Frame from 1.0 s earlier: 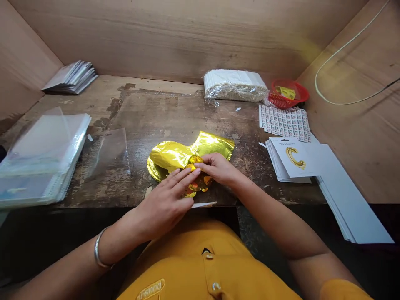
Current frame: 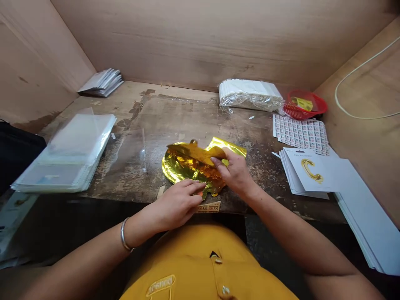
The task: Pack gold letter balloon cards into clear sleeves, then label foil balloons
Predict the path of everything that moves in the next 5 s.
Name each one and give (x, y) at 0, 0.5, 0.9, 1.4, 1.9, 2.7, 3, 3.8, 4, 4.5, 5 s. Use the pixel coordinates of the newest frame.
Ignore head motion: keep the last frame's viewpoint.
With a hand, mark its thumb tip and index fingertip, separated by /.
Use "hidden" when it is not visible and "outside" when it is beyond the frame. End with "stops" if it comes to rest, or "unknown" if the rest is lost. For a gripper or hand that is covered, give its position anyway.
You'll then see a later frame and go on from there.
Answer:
gold foil letter balloons: (197, 164) (199, 163) (188, 163) (205, 162) stops
CE warning sticker sheet: (203, 207) (188, 199) (180, 195) (172, 208) (181, 209) (183, 207) (184, 210) (191, 225) (185, 241) (185, 243) (191, 235)
left hand: (199, 204)/(200, 203) (177, 192)/(173, 193) (166, 189)/(163, 192) (148, 208)/(146, 209) (168, 206)/(168, 211) (174, 214)/(165, 217) (190, 202)/(186, 202) (194, 232)/(190, 229) (198, 236)/(195, 237) (202, 230)/(197, 236) (203, 231)/(194, 236)
right hand: (211, 162)/(210, 162) (222, 159)/(222, 157) (211, 161)/(209, 159) (237, 134)/(238, 136) (246, 126)/(247, 129) (227, 156)/(220, 150) (198, 203)/(201, 187) (200, 214)/(205, 210) (202, 216)/(206, 213) (207, 226)/(202, 223) (205, 224)/(204, 227)

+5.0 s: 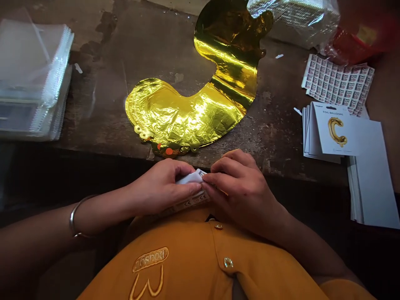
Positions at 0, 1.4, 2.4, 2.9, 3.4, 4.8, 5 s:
gold foil letter balloons: (214, 107) (214, 107) (214, 107) (214, 107) (207, 103) (205, 107) (206, 106)
CE warning sticker sheet: (189, 192) (191, 194) (195, 198) (186, 199) (163, 185) stops
left hand: (204, 188)/(193, 193) (207, 183)/(203, 176) (206, 181)/(206, 187) (191, 181)/(195, 156) (153, 166)/(154, 171) (153, 165)/(155, 170) (155, 166)/(157, 169)
right hand: (206, 181)/(205, 184) (212, 173)/(212, 179) (218, 171)/(213, 163) (215, 149)/(218, 154) (181, 132)/(181, 136) (175, 137)/(176, 142) (176, 137)/(177, 143)

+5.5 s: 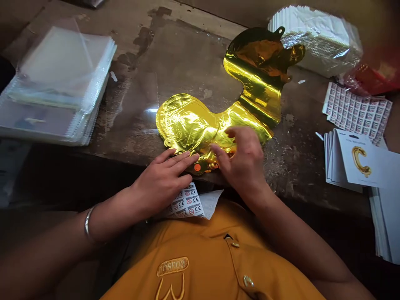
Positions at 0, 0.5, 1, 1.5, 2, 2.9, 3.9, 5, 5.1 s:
CE warning sticker sheet: (189, 203) (186, 199) (179, 199) (180, 199) (180, 200) (180, 200) (188, 200) (189, 197) (191, 193)
left hand: (184, 179)/(184, 182) (185, 181)/(182, 182) (178, 178)/(174, 181) (179, 178)/(176, 179) (179, 178)/(177, 179) (178, 178)/(174, 180) (197, 175)/(194, 177) (196, 172)/(192, 175) (196, 175)/(192, 178)
right hand: (212, 143)/(219, 137) (205, 166)/(198, 156) (201, 165)/(194, 157) (199, 163)/(196, 157) (199, 166)/(191, 159) (197, 148)/(212, 153) (206, 152)/(198, 144) (307, 32)/(333, 6) (294, 69)/(290, 64)

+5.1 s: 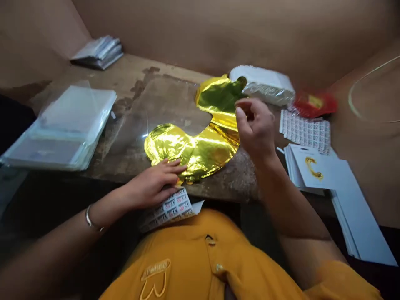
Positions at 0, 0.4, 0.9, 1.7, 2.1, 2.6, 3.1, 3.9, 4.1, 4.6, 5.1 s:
CE warning sticker sheet: (172, 208) (169, 214) (184, 202) (190, 204) (188, 204) (184, 200) (180, 199) (180, 210) (178, 210) (175, 211) (172, 213)
left hand: (176, 192)/(174, 195) (173, 182)/(169, 176) (173, 198)/(150, 164) (174, 199)/(170, 200) (176, 199)/(169, 199) (163, 191)/(159, 197) (146, 187)/(144, 196) (192, 201)/(189, 207) (191, 199)/(190, 204) (192, 196)/(189, 204) (190, 195)/(187, 202)
right hand: (234, 116)/(233, 112) (197, 200)/(198, 200) (217, 197)/(224, 181) (218, 203)/(218, 203) (217, 198)/(222, 196) (213, 197)/(215, 195) (210, 196)/(211, 198) (201, 194)/(200, 191) (198, 192)/(195, 187) (199, 197)/(193, 198) (198, 194)/(191, 191)

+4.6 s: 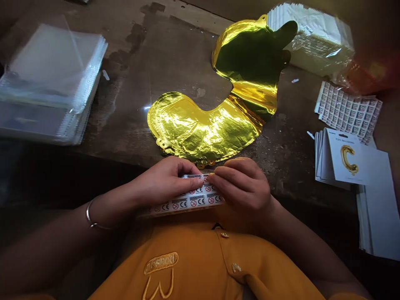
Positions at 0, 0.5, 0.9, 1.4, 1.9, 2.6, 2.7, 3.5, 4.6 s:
CE warning sticker sheet: (186, 197) (183, 198) (181, 198) (153, 175) (159, 170) (158, 170) (158, 170) (159, 170) (152, 168)
left hand: (207, 182)/(202, 189) (205, 180)/(199, 186) (203, 181)/(198, 185) (183, 176)/(186, 179) (175, 175)/(183, 173) (175, 174)/(182, 173) (175, 174)/(182, 173) (177, 173)/(185, 171) (170, 172)/(175, 175)
right hand: (215, 183)/(208, 185) (214, 180)/(207, 177) (213, 179)/(207, 179) (225, 144)/(225, 146) (200, 144)/(200, 148) (194, 147)/(194, 151) (194, 147)/(194, 151) (200, 139)/(204, 136) (194, 162)/(185, 159)

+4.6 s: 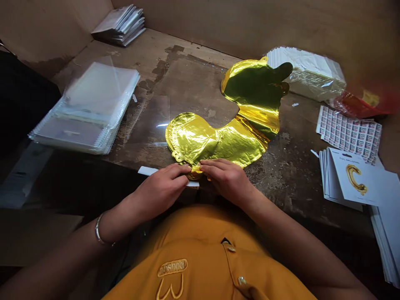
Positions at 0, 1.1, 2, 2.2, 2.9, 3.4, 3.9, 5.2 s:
gold foil letter balloons: (236, 140) (246, 134) (239, 140) (232, 140) (235, 143) stops
CE warning sticker sheet: (169, 178) (182, 180) (198, 184) (185, 179) (192, 198) (190, 206) (188, 208) (180, 208)
left hand: (184, 182)/(188, 185) (198, 183)/(199, 185) (195, 180)/(196, 184) (199, 184)/(199, 187) (195, 193)/(192, 193) (194, 197)/(194, 199) (200, 196)/(198, 199) (201, 195)/(194, 197)
right hand: (206, 174)/(197, 171) (210, 145)/(209, 153) (296, 55)/(293, 65) (237, 124)/(233, 121) (205, 196)/(202, 195) (210, 191)/(206, 187) (207, 193)/(204, 189) (210, 196)/(204, 200)

